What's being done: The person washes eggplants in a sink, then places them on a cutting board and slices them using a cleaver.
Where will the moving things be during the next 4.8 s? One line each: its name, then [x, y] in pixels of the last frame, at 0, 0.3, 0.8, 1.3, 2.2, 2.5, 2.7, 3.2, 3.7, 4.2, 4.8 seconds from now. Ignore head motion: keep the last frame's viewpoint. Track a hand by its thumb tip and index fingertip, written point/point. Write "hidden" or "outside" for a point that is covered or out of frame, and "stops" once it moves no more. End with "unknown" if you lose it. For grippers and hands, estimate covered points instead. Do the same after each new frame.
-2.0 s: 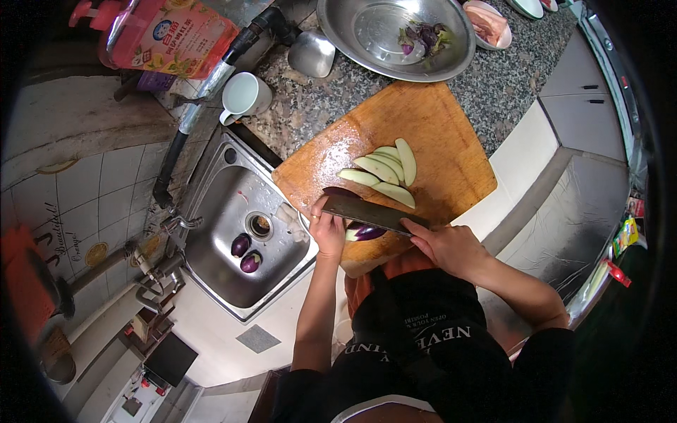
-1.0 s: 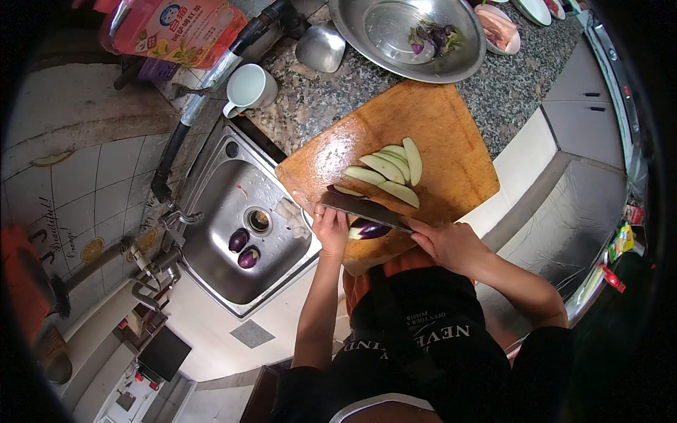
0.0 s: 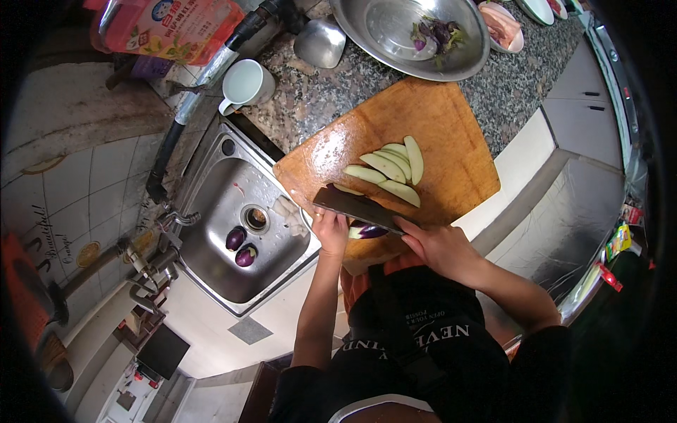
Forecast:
cleaver with wooden handle: [361, 208] [349, 204] [329, 178] [408, 179] [425, 174] [416, 179] [425, 178] [456, 14] [436, 124] [393, 209] [388, 205]
small purple eggplant piece: [340, 211] [338, 205] [334, 193] [346, 179] hidden hidden hidden hidden hidden hidden hidden
bunch of eggplant slices: [390, 168] [390, 168] [390, 168] [390, 168] [377, 167] [378, 171] [383, 165] [410, 24] stops
slender purple eggplant half: [369, 229] [369, 229] [369, 229] [369, 229] [369, 229] [369, 229] [369, 229] [369, 229] [369, 220] [368, 197] [367, 199]
left hand: [336, 207]/[338, 200] [336, 206]/[338, 200] [339, 200]/[338, 196] [353, 187]/[339, 172] [398, 206]/[364, 148] [395, 196]/[375, 143] [406, 190]/[380, 133] [404, 74]/[390, 42] [363, 236]/[357, 215] [371, 216]/[367, 206] [373, 214]/[370, 207]
right hand: [408, 240]/[401, 217] [396, 236]/[391, 215] [377, 207]/[371, 190] [446, 216]/[445, 187] [453, 196]/[449, 208] [441, 198]/[441, 211] [455, 195]/[455, 210] [493, 68]/[495, 59] [470, 174]/[471, 168] [443, 235]/[434, 212] [442, 232]/[425, 207]

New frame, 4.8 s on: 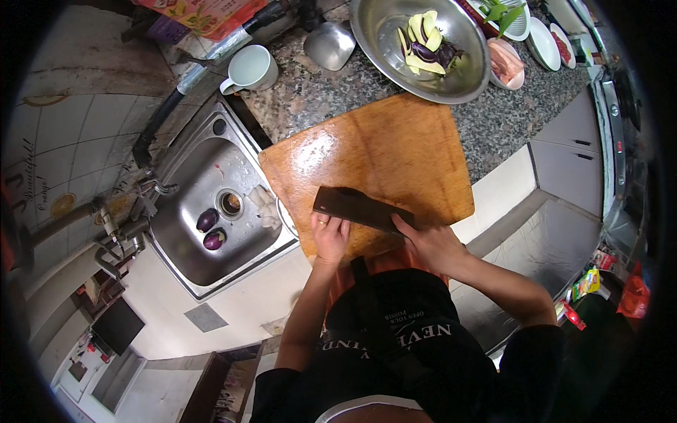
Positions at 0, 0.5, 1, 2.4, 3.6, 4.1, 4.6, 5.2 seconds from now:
cleaver with wooden handle: [363, 209] [374, 219] [338, 199] [374, 223] [331, 194] [354, 216] [355, 217] [322, 188]
right hand: [410, 243]/[398, 217] [422, 253]/[412, 227] [392, 226]/[380, 204] [422, 253]/[412, 229] [383, 226]/[376, 209] [400, 246]/[393, 228] [406, 248]/[398, 231] [369, 218]/[365, 206]

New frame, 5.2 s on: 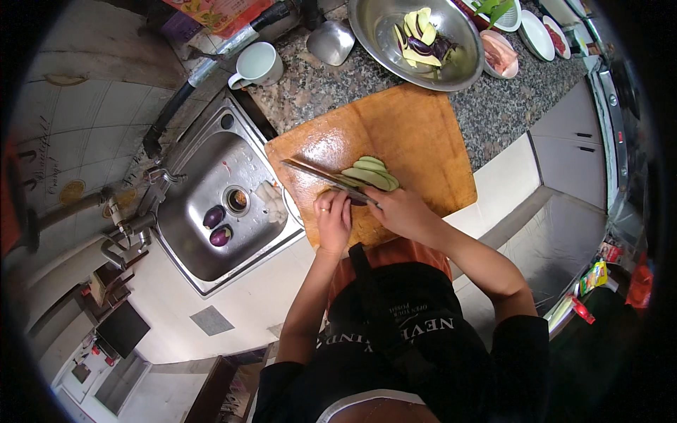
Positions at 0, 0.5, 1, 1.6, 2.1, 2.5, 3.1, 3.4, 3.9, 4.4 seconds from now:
cleaver with wooden handle: [326, 177] [355, 190] [359, 214] [338, 191] [360, 216] [311, 186] [342, 177] [386, 157] [379, 164] [393, 183]
slender purple eggplant half: [345, 198] [332, 200] [334, 204] [333, 203] [333, 210] [334, 205] [334, 196] hidden hidden hidden
bunch of eggplant slices: [371, 173] [371, 173] [371, 173] [371, 173] [371, 173] [371, 173] [371, 173] [369, 179] [358, 193] [361, 178]
left hand: [345, 203]/[347, 194] [340, 212]/[328, 200] [336, 211]/[337, 206] [338, 210]/[338, 209] [334, 213]/[336, 208] [339, 209]/[338, 209] [346, 199]/[335, 187] [363, 199]/[328, 170] [329, 182]/[348, 173] [381, 195]/[330, 170]
right hand: [372, 205]/[368, 194] [396, 226]/[391, 210] [403, 245]/[396, 225] [386, 225]/[381, 212] [408, 252]/[402, 234] [363, 217]/[356, 201] [397, 218]/[391, 197] [418, 204]/[415, 186] [415, 207]/[412, 207] [419, 214]/[419, 214]

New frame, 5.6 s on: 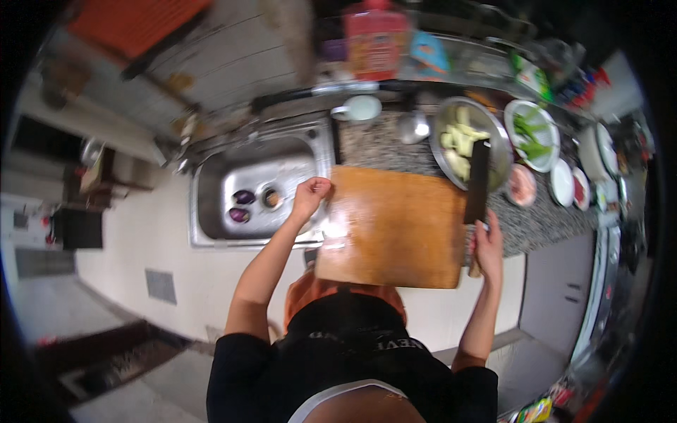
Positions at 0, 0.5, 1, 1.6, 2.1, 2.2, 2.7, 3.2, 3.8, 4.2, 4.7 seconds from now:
cleaver with wooden handle: [478, 182] [389, 238] [385, 249] [401, 238] [390, 247] [387, 247] [376, 257] [359, 243] [412, 215] [451, 234] [421, 242]
round purple eggplant: [239, 215] [244, 215] [247, 219] [377, 225] [367, 239] [367, 239] [367, 242] [363, 244] [361, 246] [354, 206] [361, 199]
left hand: [327, 186]/[329, 184] [244, 225]/[240, 212] [250, 229]/[243, 214] [363, 238]/[382, 221] [359, 261]/[361, 244] [362, 260]/[362, 243] [363, 261]/[364, 245] [359, 263]/[357, 249] [361, 257]/[362, 235] [345, 217]/[357, 196] [383, 239]/[386, 213]
right hand: [476, 222]/[481, 208] [388, 271]/[393, 264] [380, 282]/[385, 275] [403, 279]/[407, 276] [409, 286]/[413, 283] [408, 291]/[412, 288] [404, 300]/[406, 293] [382, 275]/[384, 268] [421, 255]/[420, 256] [445, 269]/[440, 271] [422, 278]/[425, 278]

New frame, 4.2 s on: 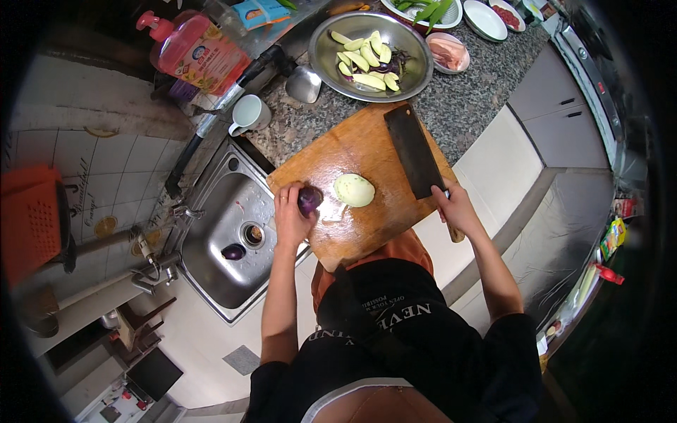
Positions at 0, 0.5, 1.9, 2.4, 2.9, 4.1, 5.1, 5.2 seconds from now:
cleaver with wooden handle: [414, 151] [392, 179] [396, 167] [383, 176] [370, 218] [332, 216] [351, 240] [352, 240]
round pale-faced eggplant half: [353, 190] [354, 192] [348, 202] [337, 223] [341, 231] [340, 240] stops
left hand: [311, 211]/[304, 187] [356, 204]/[340, 181] [352, 207]/[331, 191] [327, 216]/[319, 207] [341, 232]/[327, 228] [341, 243]/[324, 237] [335, 246]/[319, 241] [336, 246]/[320, 241]
right hand: [432, 188]/[429, 192] [418, 211]/[421, 208] [423, 205]/[428, 205] [414, 212]/[415, 208] [408, 235]/[410, 229] [377, 228]/[379, 223] [401, 251]/[400, 245] [402, 251]/[400, 246]

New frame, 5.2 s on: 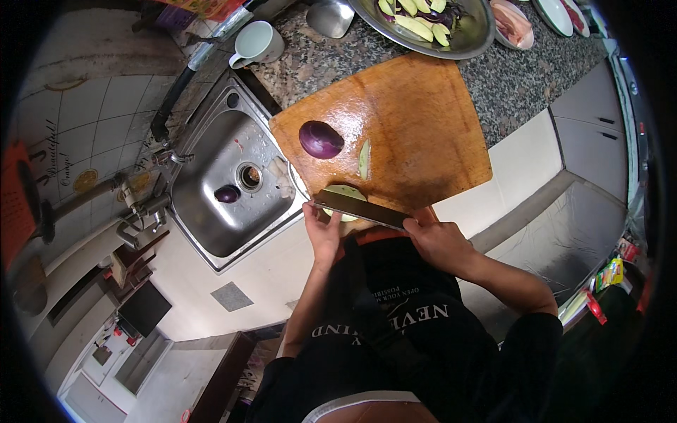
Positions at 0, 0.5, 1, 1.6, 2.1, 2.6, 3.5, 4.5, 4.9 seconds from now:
cleaver with wooden handle: [362, 209] [334, 180] [414, 138] [419, 138] [430, 113] [431, 109] [412, 137] [423, 190] [392, 181]
round pale-faced eggplant half: [344, 202] [344, 204] [341, 205] [341, 205] [341, 205] [341, 205] [353, 200] [376, 180] [378, 178]
thin eggplant trimmings: [364, 160] [364, 160] [364, 160] [356, 156] [281, 292] hidden hidden hidden hidden
left hand: [341, 207]/[323, 199] [342, 207]/[325, 200] [354, 191]/[325, 171] [378, 158]/[366, 142] [283, 273]/[279, 260] [325, 321]/[328, 317] [356, 211]/[359, 187] [388, 191]/[383, 177] [388, 192]/[385, 182]
right hand: [415, 233]/[415, 228] [382, 206]/[385, 202] [444, 184]/[448, 179] [448, 175]/[451, 171] [459, 141]/[458, 130] [459, 140]/[462, 138] [441, 172]/[442, 161] [477, 220]/[473, 211] [450, 209]/[446, 197]

